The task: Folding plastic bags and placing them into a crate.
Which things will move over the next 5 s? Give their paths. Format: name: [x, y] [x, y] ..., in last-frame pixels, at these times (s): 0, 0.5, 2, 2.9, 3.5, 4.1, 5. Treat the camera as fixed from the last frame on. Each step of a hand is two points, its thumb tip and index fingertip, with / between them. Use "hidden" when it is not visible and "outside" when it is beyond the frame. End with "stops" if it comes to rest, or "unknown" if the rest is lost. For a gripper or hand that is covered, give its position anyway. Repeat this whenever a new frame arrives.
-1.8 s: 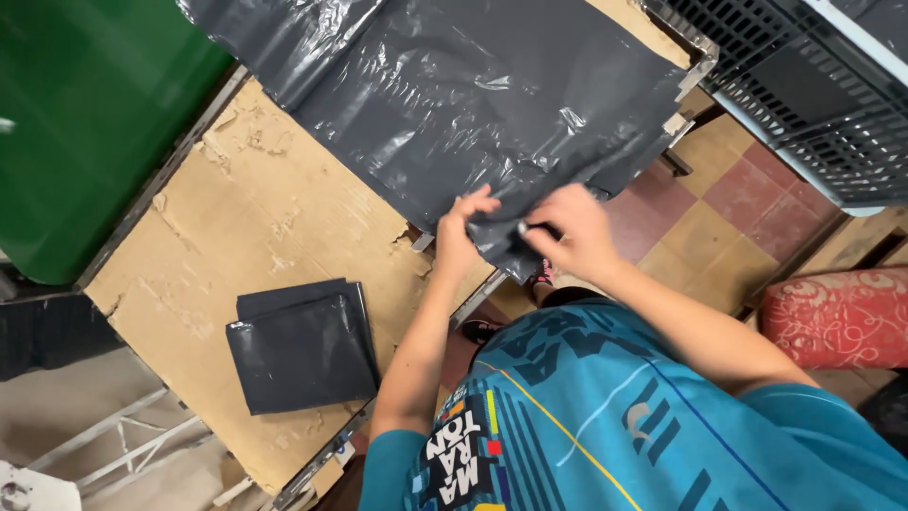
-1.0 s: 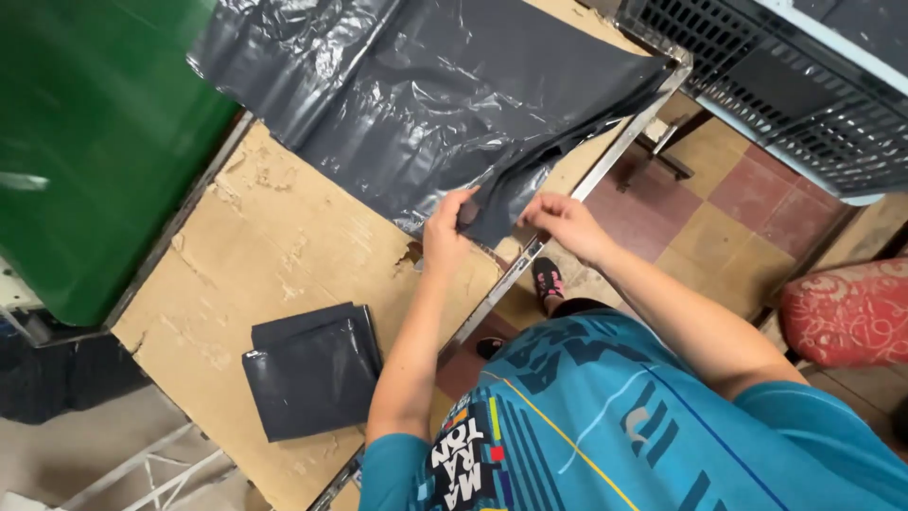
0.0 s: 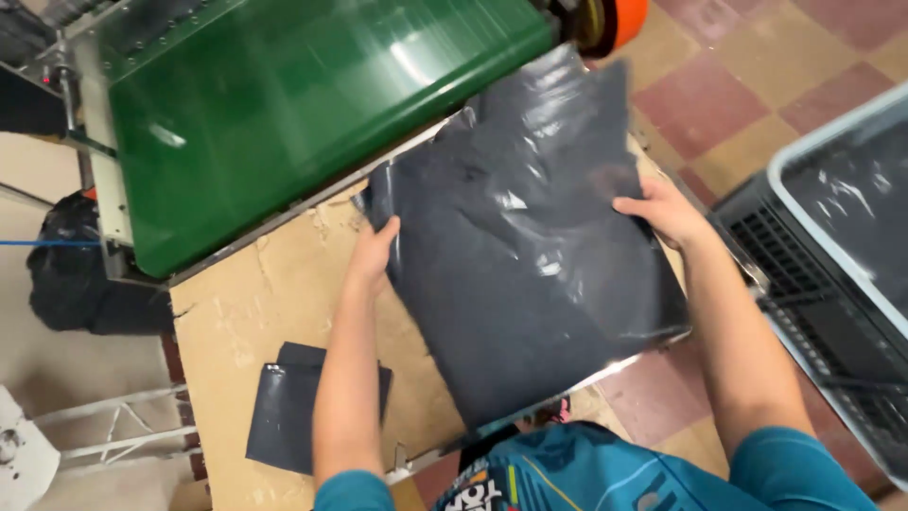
large black plastic bag: [525, 241] [516, 252] [529, 296] [556, 303] [598, 277] [615, 288] [339, 370]
left hand: [406, 207]/[391, 217] [410, 209]/[392, 209] [451, 366]/[413, 335] [561, 404]/[547, 405] [532, 269]/[517, 273] [535, 335]/[512, 329] [197, 445]/[235, 412]
right hand: [610, 209]/[611, 197] [562, 175]/[591, 148] [638, 293]/[620, 266] [553, 405]/[538, 369] [645, 315]/[626, 320] [627, 298]/[621, 278] [386, 388]/[398, 386]

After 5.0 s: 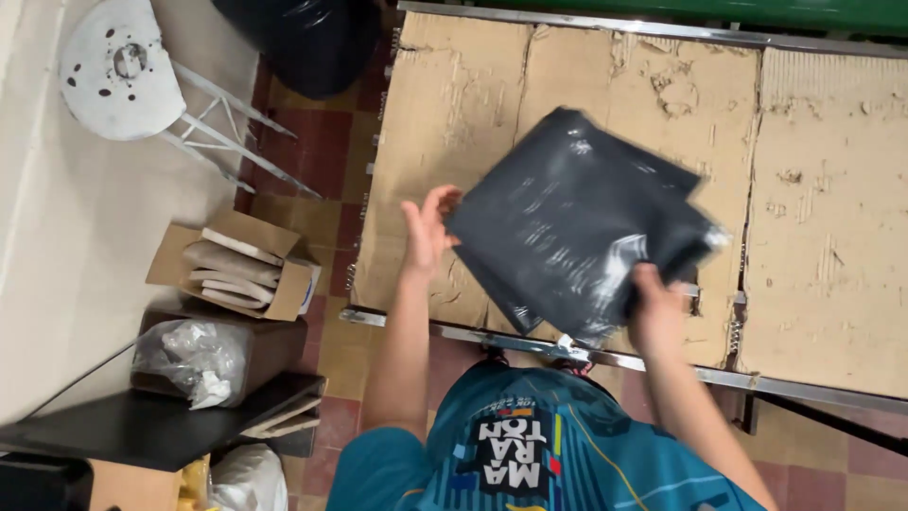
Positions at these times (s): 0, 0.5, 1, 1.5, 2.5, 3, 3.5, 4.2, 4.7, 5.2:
large black plastic bag: [582, 220] [542, 242] [720, 319] outside outside hidden hidden hidden hidden hidden
folded black plastic bag: [508, 295] [592, 319] [725, 356] hidden hidden hidden hidden hidden hidden hidden
left hand: [419, 196]/[454, 189] [495, 211]/[472, 188] [683, 275]/[723, 276] outside [868, 354]/[850, 348] [688, 284]/[676, 299] [522, 212]/[511, 214] [538, 197]/[525, 170] [535, 199]/[521, 176] [558, 93]/[552, 95]
right hand: [639, 270]/[635, 275] [573, 271]/[590, 258] [762, 340]/[761, 300] outside outside outside [723, 261]/[794, 245] [719, 261]/[787, 241] [721, 263]/[790, 244] [804, 152]/[788, 157]

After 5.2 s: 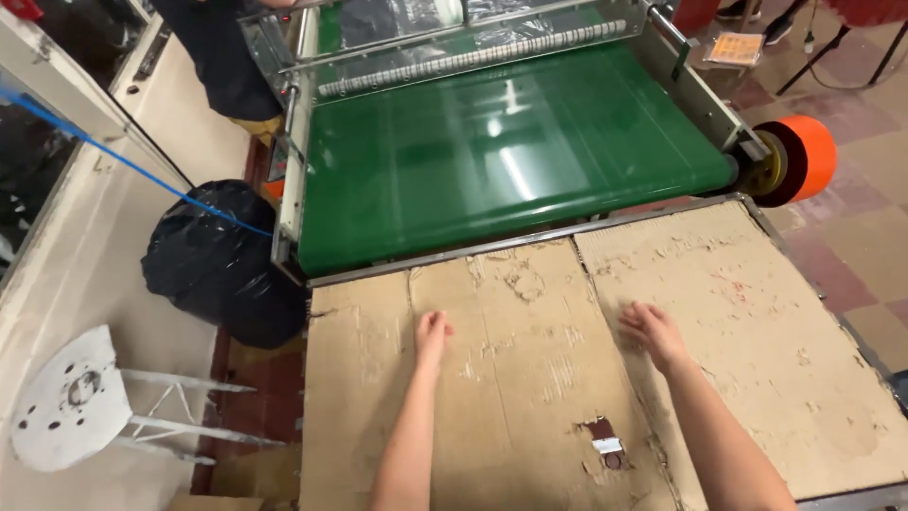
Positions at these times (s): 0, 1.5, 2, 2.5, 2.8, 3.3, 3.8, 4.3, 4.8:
black plastic bag: [397, 26] [406, 210] [399, 407] [396, 432] [445, 362] [442, 361] [446, 390] [446, 397] [452, 406]
large black plastic bag: [532, 20] [613, 179] [681, 338] stops
left hand: [444, 313]/[442, 314] [400, 307]/[406, 304] outside/[431, 483] outside/[404, 510] [403, 372]/[373, 348] [358, 479]/[354, 490] outside outside [433, 448]/[425, 440]
right hand: [633, 304]/[631, 307] [653, 307]/[660, 285] unknown

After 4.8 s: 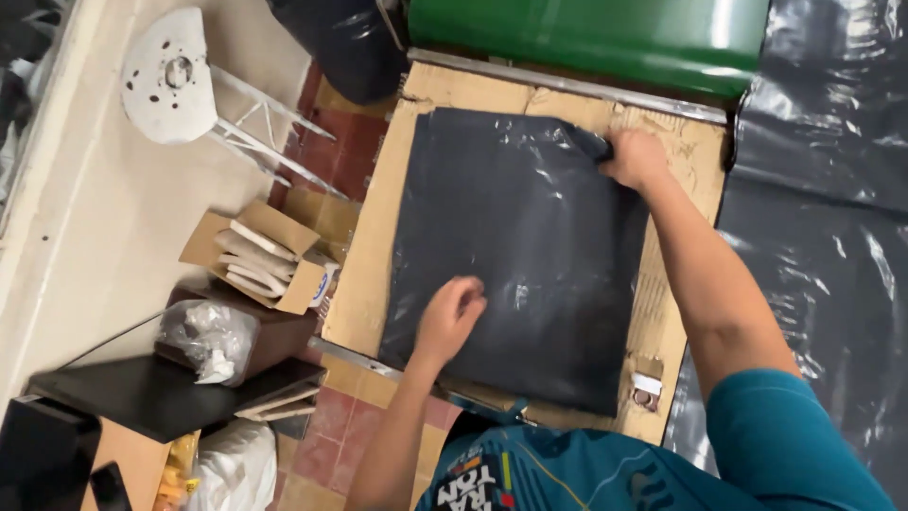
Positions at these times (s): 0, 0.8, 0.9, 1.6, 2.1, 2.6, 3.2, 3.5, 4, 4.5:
black plastic bag: [518, 258] [513, 315] [512, 315] [507, 321] [516, 323] [477, 301] [484, 326] stops
large black plastic bag: [830, 227] [830, 227] [830, 227] [830, 227] [830, 227] [830, 227] [894, 368] [902, 364] outside outside
left hand: [486, 299]/[482, 287] [417, 238]/[414, 229] [419, 247]/[400, 232] [425, 378]/[425, 353] [466, 279]/[475, 322] [426, 278]/[420, 263] [690, 475]/[741, 439] [665, 434]/[726, 424] outside outside
right hand: [596, 169]/[606, 146] [595, 397]/[590, 385] [572, 392]/[577, 369] [518, 338]/[526, 306] [525, 390]/[515, 386] [660, 413]/[665, 407] [907, 481]/outside outside outside outside

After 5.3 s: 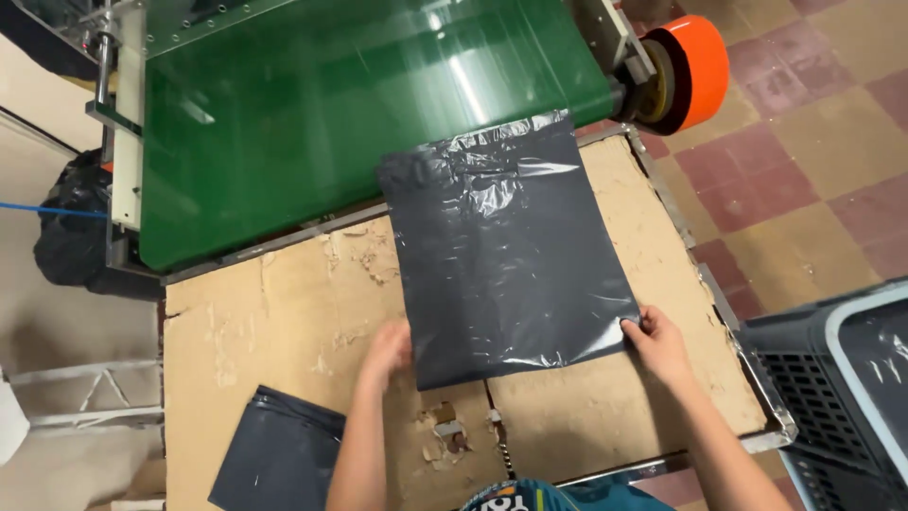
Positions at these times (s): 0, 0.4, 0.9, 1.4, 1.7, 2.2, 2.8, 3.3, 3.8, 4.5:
black plastic bag: [281, 454] [281, 454] [281, 454] [281, 454] [281, 454] [281, 454] [281, 454] [281, 454] [281, 454] [249, 407]
large black plastic bag: [508, 255] [523, 312] [520, 319] [533, 367] [521, 373] [535, 392] [540, 385] [546, 390] [555, 385] [280, 500]
left hand: [412, 324]/[403, 328] [434, 413]/[430, 414] [540, 343]/[530, 302] [439, 290]/[490, 291] [420, 329]/[449, 330] [536, 365]/[528, 332] [475, 473]/[469, 469] [463, 358]/[498, 378] [497, 376]/[470, 367] [215, 488]/[196, 489]
right hand: [624, 324]/[628, 318] [642, 398]/[652, 386] [566, 237]/[603, 210] [587, 304]/[589, 290] [624, 388]/[621, 386] [512, 363]/[517, 328] [522, 487]/[505, 432] [595, 421]/[585, 424] [599, 412]/[602, 414] [345, 480]/[347, 475]

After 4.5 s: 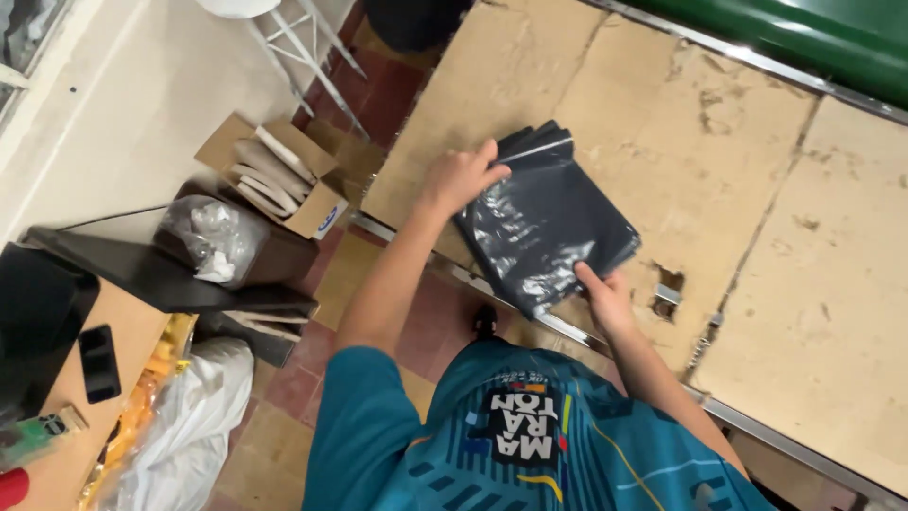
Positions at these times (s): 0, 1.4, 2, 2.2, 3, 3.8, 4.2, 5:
black plastic bag: [528, 138] [877, 467] hidden hidden hidden hidden hidden hidden
large black plastic bag: [546, 227] outside outside outside outside outside outside hidden
left hand: [507, 173]/[485, 161] outside outside outside outside outside [734, 432]/[730, 431] [587, 226]/[567, 227]
right hand: [576, 260]/[575, 257] outside outside outside outside outside [858, 402]/[896, 394] [800, 298]/[809, 296]

